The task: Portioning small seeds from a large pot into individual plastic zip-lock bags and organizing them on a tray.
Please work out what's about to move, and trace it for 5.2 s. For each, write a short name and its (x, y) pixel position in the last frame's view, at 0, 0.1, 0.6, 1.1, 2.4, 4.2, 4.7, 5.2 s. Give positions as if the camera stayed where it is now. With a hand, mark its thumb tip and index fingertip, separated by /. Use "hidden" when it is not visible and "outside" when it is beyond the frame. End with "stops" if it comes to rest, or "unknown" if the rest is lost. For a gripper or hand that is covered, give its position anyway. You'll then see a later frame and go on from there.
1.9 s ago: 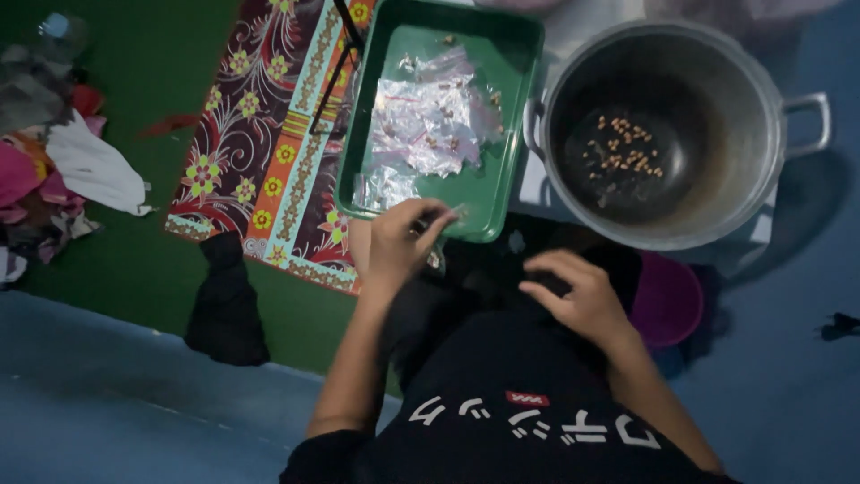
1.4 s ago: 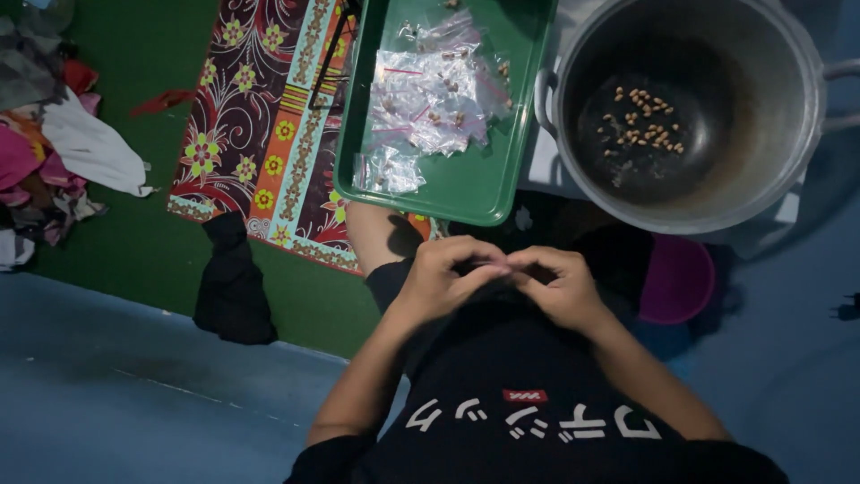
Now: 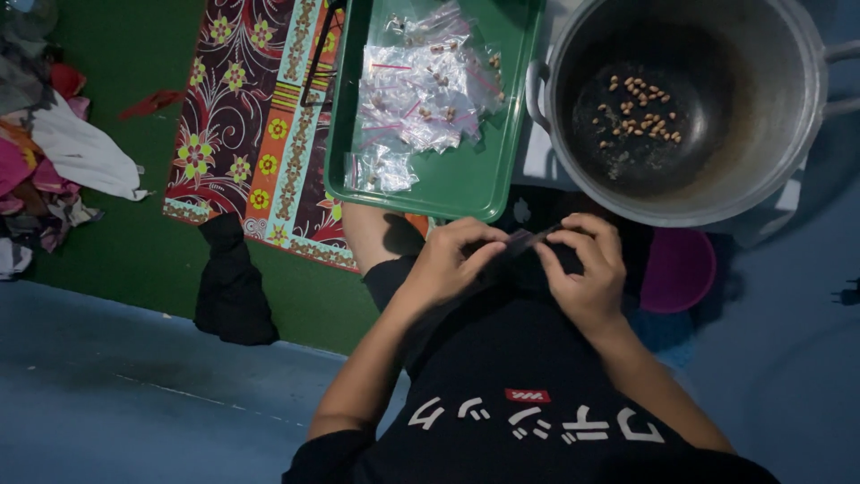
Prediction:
small clear zip-lock bag: (521, 242) (519, 231) (527, 245) (519, 241) (646, 160) hidden hidden hidden
left hand: (500, 247)/(505, 240) (501, 248)/(505, 241) (507, 266)/(506, 260) (514, 278)/(510, 270) (502, 264)/(498, 248) (415, 190)/(408, 178) (414, 178)/(411, 160) (413, 170)/(411, 133)
right hand: (541, 239)/(552, 237) (543, 239)/(554, 239) (510, 274)/(521, 261) (521, 267)/(524, 259) (723, 154)/(725, 148) unknown

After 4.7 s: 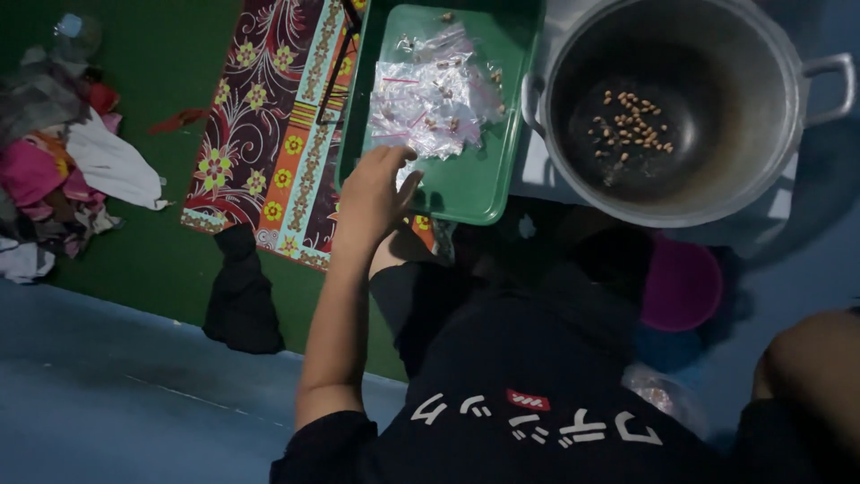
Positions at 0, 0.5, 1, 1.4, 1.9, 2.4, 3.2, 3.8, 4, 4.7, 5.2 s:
small clear zip-lock bag: hidden hidden hidden hidden (426, 206) (452, 203) (467, 207) (468, 210) (466, 210) (464, 213) (517, 242)
left hand: (417, 174)/(414, 157) (417, 170)/(415, 134) (400, 167)/(403, 160) (403, 165)/(400, 156) (414, 198)/(413, 190) (439, 222)/(440, 205) (447, 223)/(448, 212) (445, 224)/(447, 214) (445, 223)/(446, 213) (443, 229)/(446, 211) (509, 280)/(509, 271)

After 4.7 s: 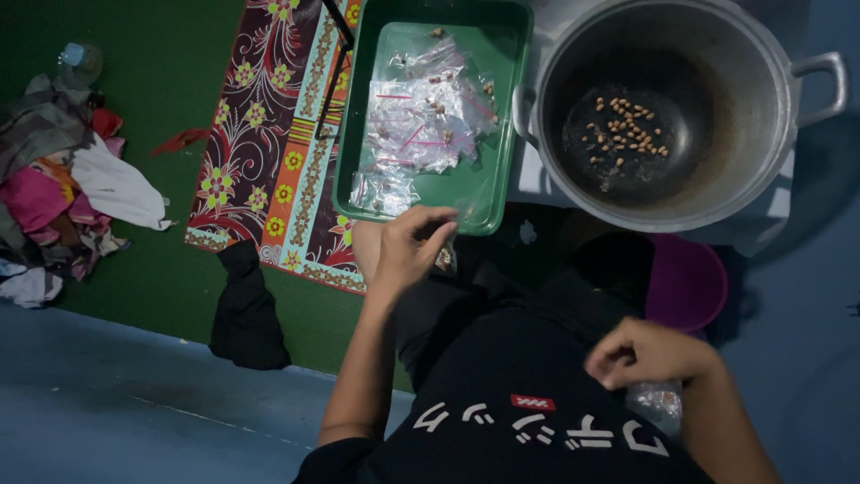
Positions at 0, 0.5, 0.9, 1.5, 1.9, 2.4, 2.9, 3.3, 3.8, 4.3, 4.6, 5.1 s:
small clear zip-lock bag: (472, 212) (525, 239) (521, 252) (532, 265) (527, 266) (533, 272) (672, 175) (656, 127) (691, 123) (689, 111) (677, 115) (676, 127)
left hand: (451, 229)/(453, 211) (519, 276)/(518, 268) (523, 294)/(518, 285) (521, 271)/(516, 274) (510, 267)/(515, 261) (519, 272)/(516, 264) (510, 275)/(511, 260) (497, 277)/(497, 266) (484, 280)/(486, 269) stops
right hand: (607, 382)/(588, 369) (522, 295)/(530, 280) (524, 292)/(531, 280) (540, 275)/(543, 275) (540, 276)/(550, 260) (555, 274)/(551, 262) (708, 187)/(710, 183) (698, 117)/(697, 101) (745, 99)/(734, 86) (734, 105)/(715, 87) (711, 102)/(702, 95) (685, 116)/(688, 109)

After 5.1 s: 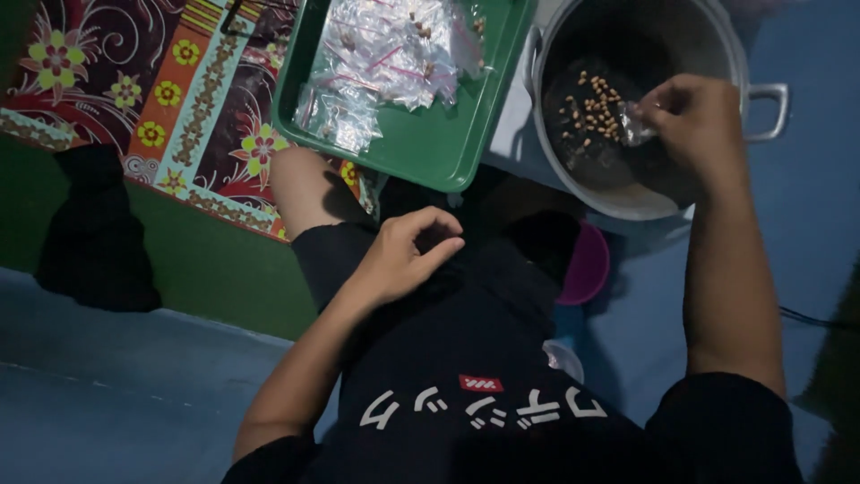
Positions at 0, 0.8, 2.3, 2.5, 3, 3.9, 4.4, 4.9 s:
small clear zip-lock bag: (636, 122) (637, 131) (629, 103) (626, 103) outside hidden hidden hidden
left hand: (455, 246)/(456, 234) (457, 249)/(460, 238) (456, 248)/(459, 236) (455, 247)/(458, 236) (455, 246)/(455, 236) (402, 125)/(396, 106) (379, 107)/(380, 88) (372, 79)/(372, 72)
right hand: (647, 113)/(651, 107) (647, 119)/(646, 107) (654, 105)/(661, 90) (654, 109)/(656, 93) (851, 6)/outside (525, 289)/(503, 250) (478, 282)/(464, 252) (477, 281)/(461, 251)

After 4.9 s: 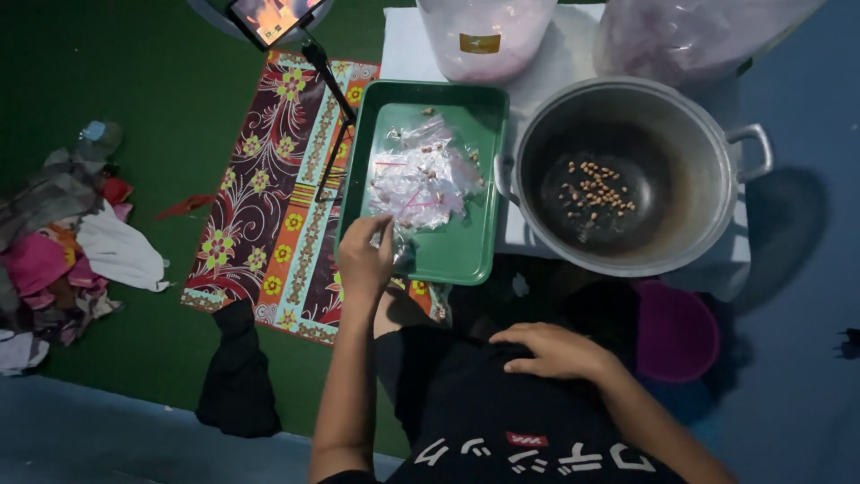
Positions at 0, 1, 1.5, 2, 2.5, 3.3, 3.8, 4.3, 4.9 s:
small clear zip-lock bag: (399, 239) (503, 314) (511, 300) stops
left hand: (392, 223)/(391, 219) (514, 335)/(507, 303) (501, 330)/(498, 316) (497, 329)/(496, 313) (496, 326)/(497, 313) (495, 327)/(497, 310) (495, 328)/(497, 318) (495, 327)/(496, 322) (496, 335)/(490, 303)
right hand: (512, 367)/(497, 341) (514, 311)/(515, 304) (526, 301)/(524, 298) stops

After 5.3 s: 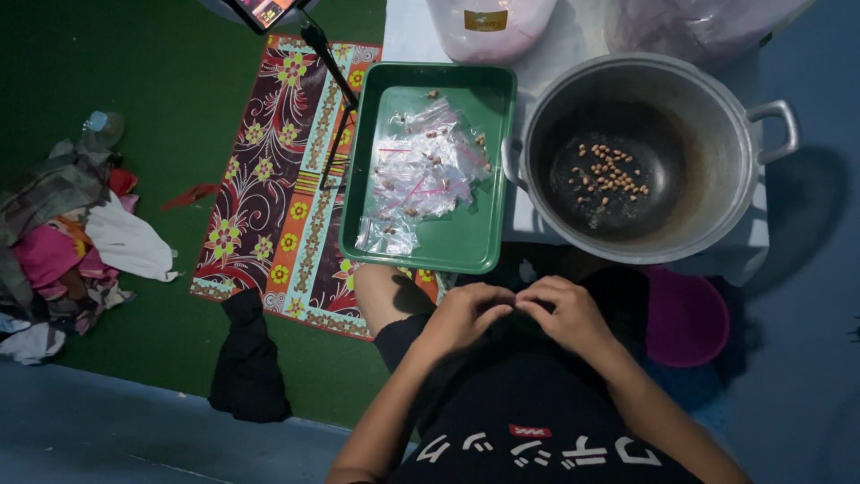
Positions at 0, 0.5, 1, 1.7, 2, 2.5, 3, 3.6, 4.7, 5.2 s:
small clear zip-lock bag: (516, 294) (515, 287) (511, 297) (511, 302) (509, 297) (508, 312) (508, 309) (511, 302) (647, 179) (752, 8)
left hand: (508, 311)/(513, 296) (502, 311)/(502, 307) (513, 321)/(510, 317) (511, 306)/(503, 310) (501, 302)/(496, 304) (502, 318)/(499, 307) (500, 315)/(498, 308) (491, 306)/(495, 300) (497, 310)/(493, 305) (491, 306)/(487, 301)
right hand: (522, 304)/(520, 299) (518, 303)/(530, 291) (518, 308)/(517, 300) (513, 309)/(517, 302) (513, 311)/(517, 303) (514, 318)/(518, 311) (515, 318)/(520, 311) (531, 298)/(528, 285) (690, 170)/(689, 157) outside

